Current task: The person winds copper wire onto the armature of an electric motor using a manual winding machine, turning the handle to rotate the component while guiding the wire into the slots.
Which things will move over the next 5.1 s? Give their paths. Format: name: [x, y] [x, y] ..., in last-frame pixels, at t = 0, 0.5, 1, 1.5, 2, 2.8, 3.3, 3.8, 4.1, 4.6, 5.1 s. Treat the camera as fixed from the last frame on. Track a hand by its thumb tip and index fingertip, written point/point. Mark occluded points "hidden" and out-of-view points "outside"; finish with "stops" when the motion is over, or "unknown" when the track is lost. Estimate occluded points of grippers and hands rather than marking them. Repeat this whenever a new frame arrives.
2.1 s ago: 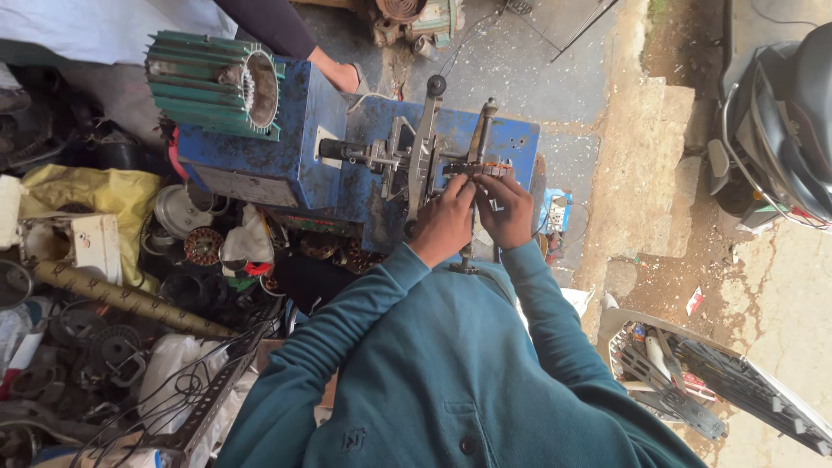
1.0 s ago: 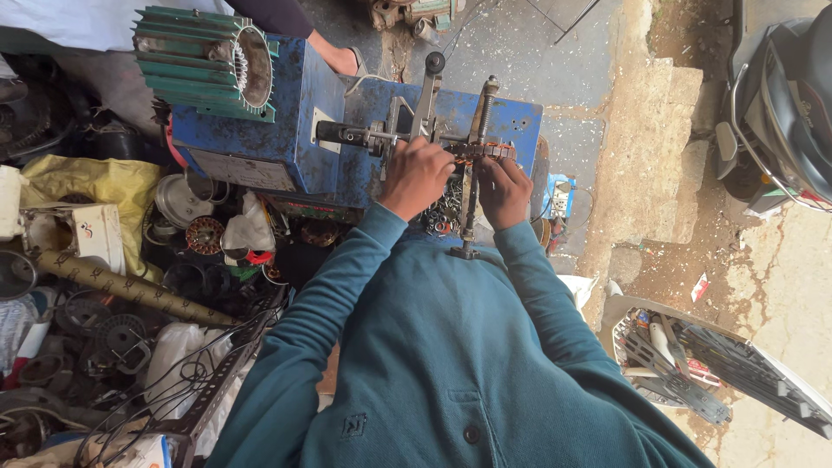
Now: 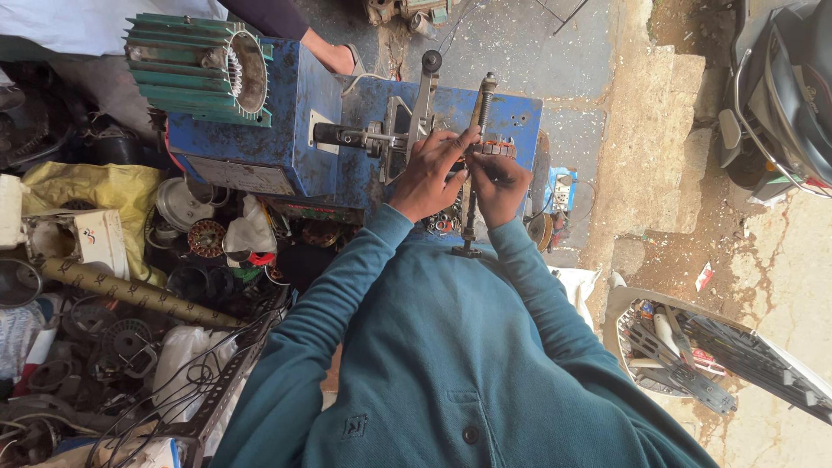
left hand: [463, 175]/[474, 124] [463, 173]/[480, 118] [428, 148]/[446, 131] [446, 136]/[443, 138] [432, 167]/[430, 166] [416, 125]/[419, 115] [405, 127]/[417, 101] [440, 160]/[452, 136] [447, 149]/[440, 141] [448, 173]/[447, 164] [457, 176]/[457, 172]

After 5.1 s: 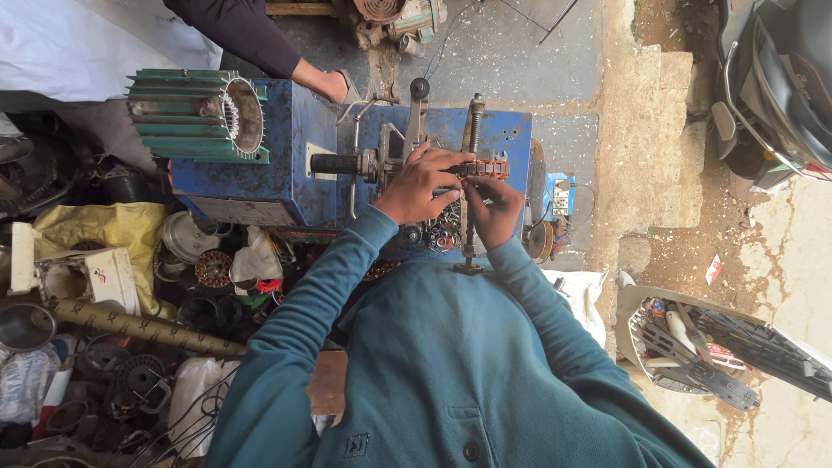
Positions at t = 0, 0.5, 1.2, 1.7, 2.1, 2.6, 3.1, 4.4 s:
copper-wound motor armature: [481, 169] [482, 168] [474, 165] [476, 165] [482, 153] [457, 155] [440, 153] [429, 159]
metal lever handle with black knobs: [415, 134] [415, 134] [415, 134] [407, 153] [396, 160] [396, 188] [385, 193] [389, 194]
left hand: [456, 197]/[455, 193] [456, 196]/[456, 194] [461, 144]/[453, 139] [445, 110]/[445, 116] [442, 99]/[440, 101] [445, 83]/[438, 87] [441, 82]/[435, 84] [447, 81]/[439, 77]
right hand: [467, 185]/[470, 178] [471, 185]/[474, 179] [465, 188]/[468, 175] [511, 160]/[496, 155] [484, 170]/[492, 157] [479, 138]/[475, 128] [441, 148]/[446, 144] [421, 159]/[424, 136]

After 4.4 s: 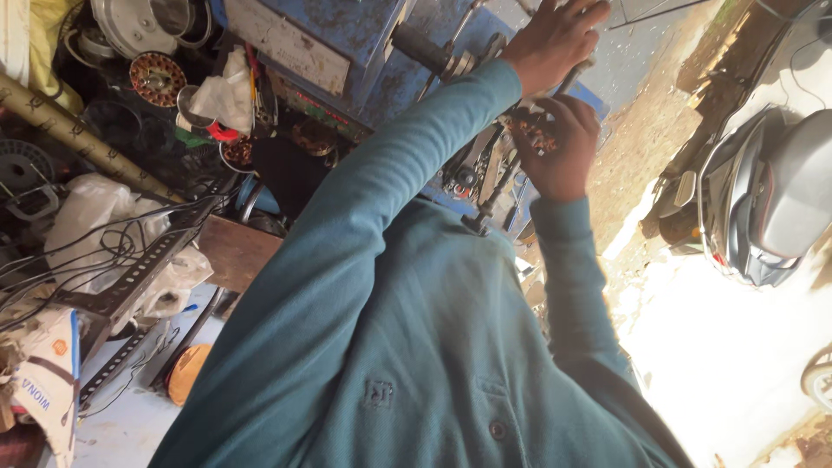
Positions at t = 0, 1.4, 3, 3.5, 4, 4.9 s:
copper-wound motor armature: [533, 127] [515, 117] [536, 126] [535, 127] [536, 121] [526, 128]
metal lever handle with black knobs: [484, 140] [485, 143] hidden hidden hidden [503, 93]
left hand: [580, 53]/[575, 43] [578, 32]/[586, 18] unknown
right hand: [525, 123]/[544, 101] [505, 106]/[510, 104] [550, 126]/[541, 114] [549, 131]/[534, 120] [540, 128]/[537, 115] [618, 117]/[596, 103]

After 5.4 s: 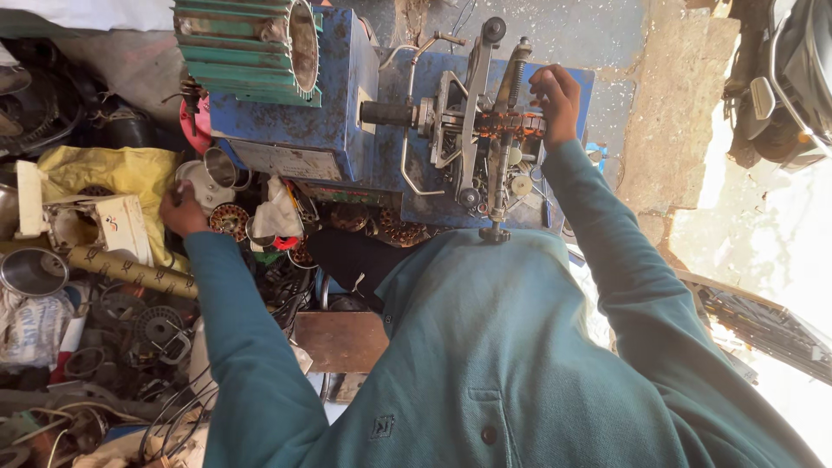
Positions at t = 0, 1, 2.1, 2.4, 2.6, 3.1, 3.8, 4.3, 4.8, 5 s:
left hand: [188, 172]/[181, 177] [356, 207]/[363, 202] [355, 207]/[366, 196] [238, 193]/[229, 183] [186, 126]/[193, 115] [209, 107]/[219, 99] [216, 105]/[234, 108] [223, 109]/[239, 112] [218, 115]/[224, 102] [220, 113]/[214, 103]
right hand: [547, 75]/[536, 82] [530, 75]/[520, 84] [525, 83]/[520, 90] [529, 84]/[522, 89] [523, 84]/[514, 87] [513, 87]/[501, 86] [515, 86]/[513, 83] [518, 83]/[516, 84] [521, 95]/[521, 91] [522, 95]/[515, 92]

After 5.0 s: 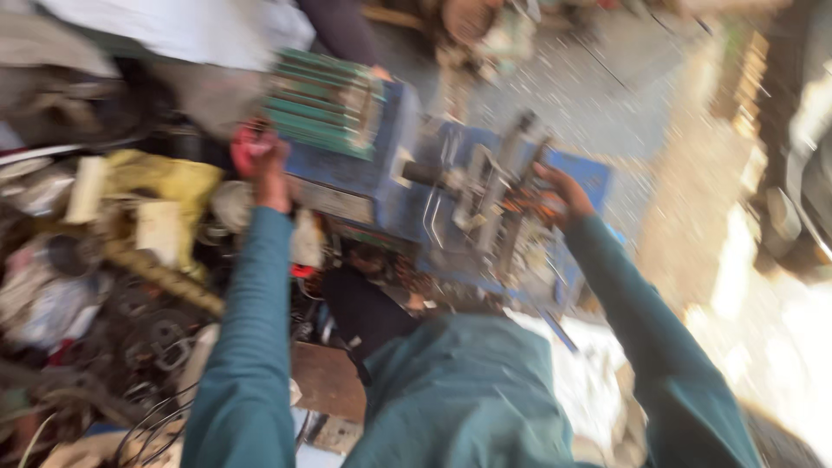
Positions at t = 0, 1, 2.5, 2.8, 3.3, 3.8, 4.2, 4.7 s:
copper-wound motor armature: [533, 204] [550, 186] [543, 187] [544, 187] [547, 186] [545, 185] [540, 186] [540, 179]
left hand: [278, 143]/[273, 133] [300, 144]/[311, 143] [301, 148]/[314, 152] [302, 150]/[315, 156] [301, 150]/[314, 152] [301, 149]/[314, 152] [300, 147]/[312, 148] [301, 142]/[311, 142]
right hand: [547, 171]/[541, 165] [558, 151]/[552, 149] [542, 197]/[544, 156] [547, 169]/[545, 151] [555, 154]/[545, 155] [544, 189]/[545, 154] [538, 206]/[541, 155] [547, 169]/[545, 147]

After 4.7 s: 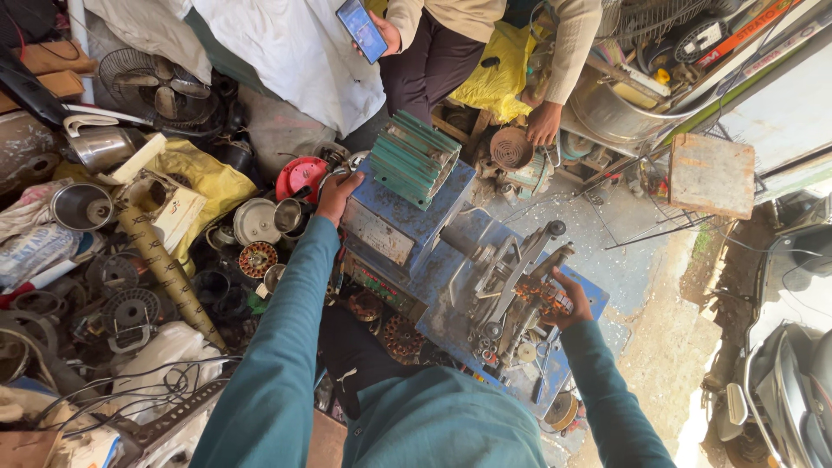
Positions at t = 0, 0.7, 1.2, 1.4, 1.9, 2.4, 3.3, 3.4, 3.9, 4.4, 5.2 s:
left hand: [359, 176]/[364, 181] [358, 164]/[363, 167] [350, 162]/[348, 159] [352, 161]/[353, 157] [358, 163]/[360, 155] [353, 160]/[358, 153] stops
right hand: [553, 287]/[556, 269] [565, 274]/[555, 270] [567, 270]/[560, 270] [565, 273]/[560, 270] [563, 274]/[555, 272] [564, 302]/[580, 274] [565, 298]/[558, 279] [563, 300]/[558, 282] [543, 306]/[553, 287] [532, 306]/[543, 290] [551, 313]/[556, 285]

